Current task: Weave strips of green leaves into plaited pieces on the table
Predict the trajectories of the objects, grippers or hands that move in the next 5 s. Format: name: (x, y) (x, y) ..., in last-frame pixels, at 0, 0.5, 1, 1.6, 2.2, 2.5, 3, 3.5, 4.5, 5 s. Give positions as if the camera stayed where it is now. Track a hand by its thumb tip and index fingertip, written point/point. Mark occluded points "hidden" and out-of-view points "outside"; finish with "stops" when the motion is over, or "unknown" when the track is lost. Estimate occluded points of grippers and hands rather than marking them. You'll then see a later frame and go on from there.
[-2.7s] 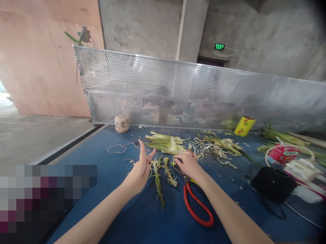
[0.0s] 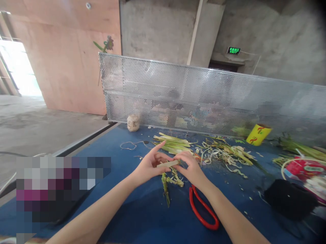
pale green leaf strip: (169, 165) (182, 154) (179, 161) (184, 156) (169, 173) (167, 178) (168, 181) (166, 181) (167, 184) (166, 182)
left hand: (170, 169)/(166, 142) (171, 169)/(164, 140) (173, 177)/(172, 150) (170, 164)/(170, 146) (165, 159)/(160, 138) (167, 161)/(159, 139) (170, 167)/(166, 140) (169, 166)/(162, 140) (165, 168)/(166, 139) (164, 167)/(170, 142)
right hand: (173, 165)/(171, 161) (177, 159)/(172, 159) (182, 156)/(180, 147) (192, 147)/(190, 140) (166, 164)/(164, 166) (165, 169)/(165, 172) (171, 167)/(168, 172) (169, 165)/(167, 171) (166, 169)/(168, 176) (167, 166)/(167, 172)

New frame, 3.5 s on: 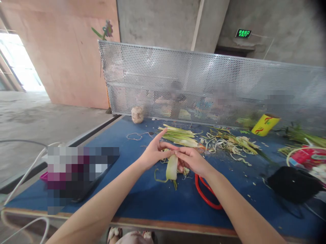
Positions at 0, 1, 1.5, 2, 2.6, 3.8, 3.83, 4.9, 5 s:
left hand: (175, 153)/(167, 130) (172, 155)/(171, 128) (170, 154)/(176, 131) (171, 153)/(167, 125) (174, 157)/(169, 132) (171, 154)/(163, 126) stops
right hand: (175, 152)/(173, 158) (172, 156)/(174, 162) (173, 153)/(173, 159) (173, 153)/(172, 159) (171, 158)/(173, 165) (172, 153)/(173, 161) (172, 153)/(173, 161) (174, 153)/(176, 158) (174, 154)/(176, 158)

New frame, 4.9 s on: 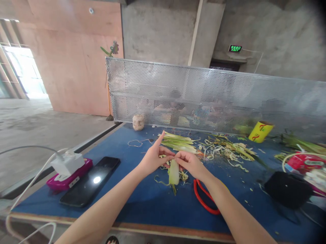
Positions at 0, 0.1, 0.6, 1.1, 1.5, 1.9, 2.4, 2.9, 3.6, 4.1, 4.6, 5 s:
left hand: (174, 158)/(163, 133) (174, 158)/(163, 133) (173, 159)/(163, 131) (172, 160)/(170, 135) (172, 159)/(170, 133) (175, 160)/(165, 132) (175, 165)/(167, 141) (175, 165)/(171, 146) (174, 164)/(169, 145) (175, 162)/(169, 142) (175, 161)/(164, 143) (174, 160)/(165, 147)
right hand: (174, 159)/(176, 163) (173, 159)/(175, 163) (174, 158)/(177, 163) (175, 161)/(178, 167) (176, 156)/(177, 164) (176, 158)/(177, 166) (174, 162)/(175, 169) (173, 165)/(174, 170) (170, 165)/(174, 170) (172, 160)/(173, 169) (173, 160)/(176, 165) (174, 163)/(176, 168)

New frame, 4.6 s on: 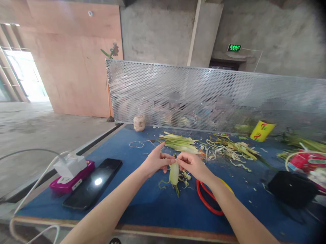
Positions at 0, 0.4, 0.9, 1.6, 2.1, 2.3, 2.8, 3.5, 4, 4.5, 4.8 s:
left hand: (178, 161)/(165, 143) (176, 160)/(166, 147) (177, 162)/(169, 150) (178, 164)/(168, 149) (178, 166)/(166, 146) (178, 165)/(167, 146) (178, 164)/(167, 146) (178, 165)/(168, 147) (177, 172)/(173, 154) (176, 165)/(168, 147) (176, 165)/(169, 146)
right hand: (176, 160)/(178, 165) (177, 163)/(178, 168) (177, 163)/(179, 167) (176, 162)/(179, 167) (174, 163)/(178, 171) (175, 164)/(178, 172) (177, 164)/(175, 164) (175, 163)/(178, 168) (175, 166)/(180, 172) (174, 161)/(177, 171) (173, 162)/(177, 170)

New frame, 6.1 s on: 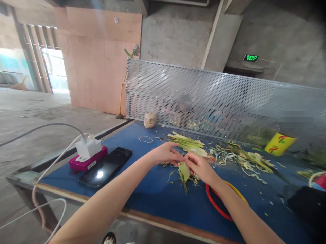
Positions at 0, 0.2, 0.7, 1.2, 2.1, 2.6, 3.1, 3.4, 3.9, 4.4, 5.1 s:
pale green leaf strip: (184, 171) (184, 171) (183, 170) (184, 171) (184, 164) (182, 158) (183, 154) (185, 154) (189, 153) (189, 155) (190, 157)
scissors with red and yellow handles: (216, 195) (216, 195) (216, 195) (216, 195) (216, 195) (214, 187) (220, 180) (239, 171) (225, 168) (220, 165) (219, 167)
left hand: (186, 160)/(180, 145) (185, 160)/(182, 146) (186, 163)/(182, 147) (186, 163)/(181, 147) (185, 160)/(185, 141) (182, 151)/(180, 125) (182, 147)/(174, 121) (183, 148)/(173, 121) (185, 148)/(175, 120) (190, 151)/(178, 121) (189, 153)/(179, 122)
right hand: (183, 159)/(185, 165) (182, 158)/(184, 165) (183, 158)/(185, 167) (183, 161)/(186, 165) (194, 153)/(193, 159) (220, 193)/(219, 186) (233, 192)/(227, 182) (233, 175)/(239, 166) (219, 176)/(223, 161) (215, 171)/(219, 159) (215, 172)/(215, 160)

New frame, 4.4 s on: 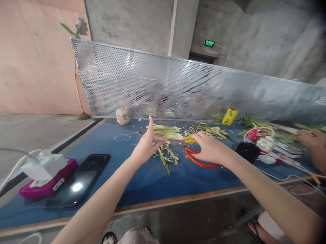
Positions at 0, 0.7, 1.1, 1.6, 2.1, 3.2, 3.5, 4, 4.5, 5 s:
pale green leaf strip: (166, 145) (167, 147) (168, 147) (168, 148) (168, 151) (158, 179) (158, 179) (158, 179) (158, 179) (163, 173)
scissors with red and yellow handles: (191, 146) (190, 148) (190, 149) (189, 150) (189, 151) (193, 174) stops
left hand: (166, 142)/(151, 116) (166, 143)/(152, 117) (166, 144)/(152, 118) (167, 145)/(153, 118) (168, 145)/(153, 118) (166, 144)/(156, 123) (166, 144)/(156, 122) (166, 144)/(148, 122) (161, 142)/(152, 119) (157, 140)/(148, 120)
right hand: (188, 152)/(190, 141) (188, 153)/(187, 143) (186, 154)/(189, 144) (186, 155)/(189, 144) (185, 154)/(188, 148) (167, 145)/(165, 146) (169, 144)/(167, 143) (174, 146)/(171, 147) (165, 152)/(163, 151) (169, 166)/(163, 169)

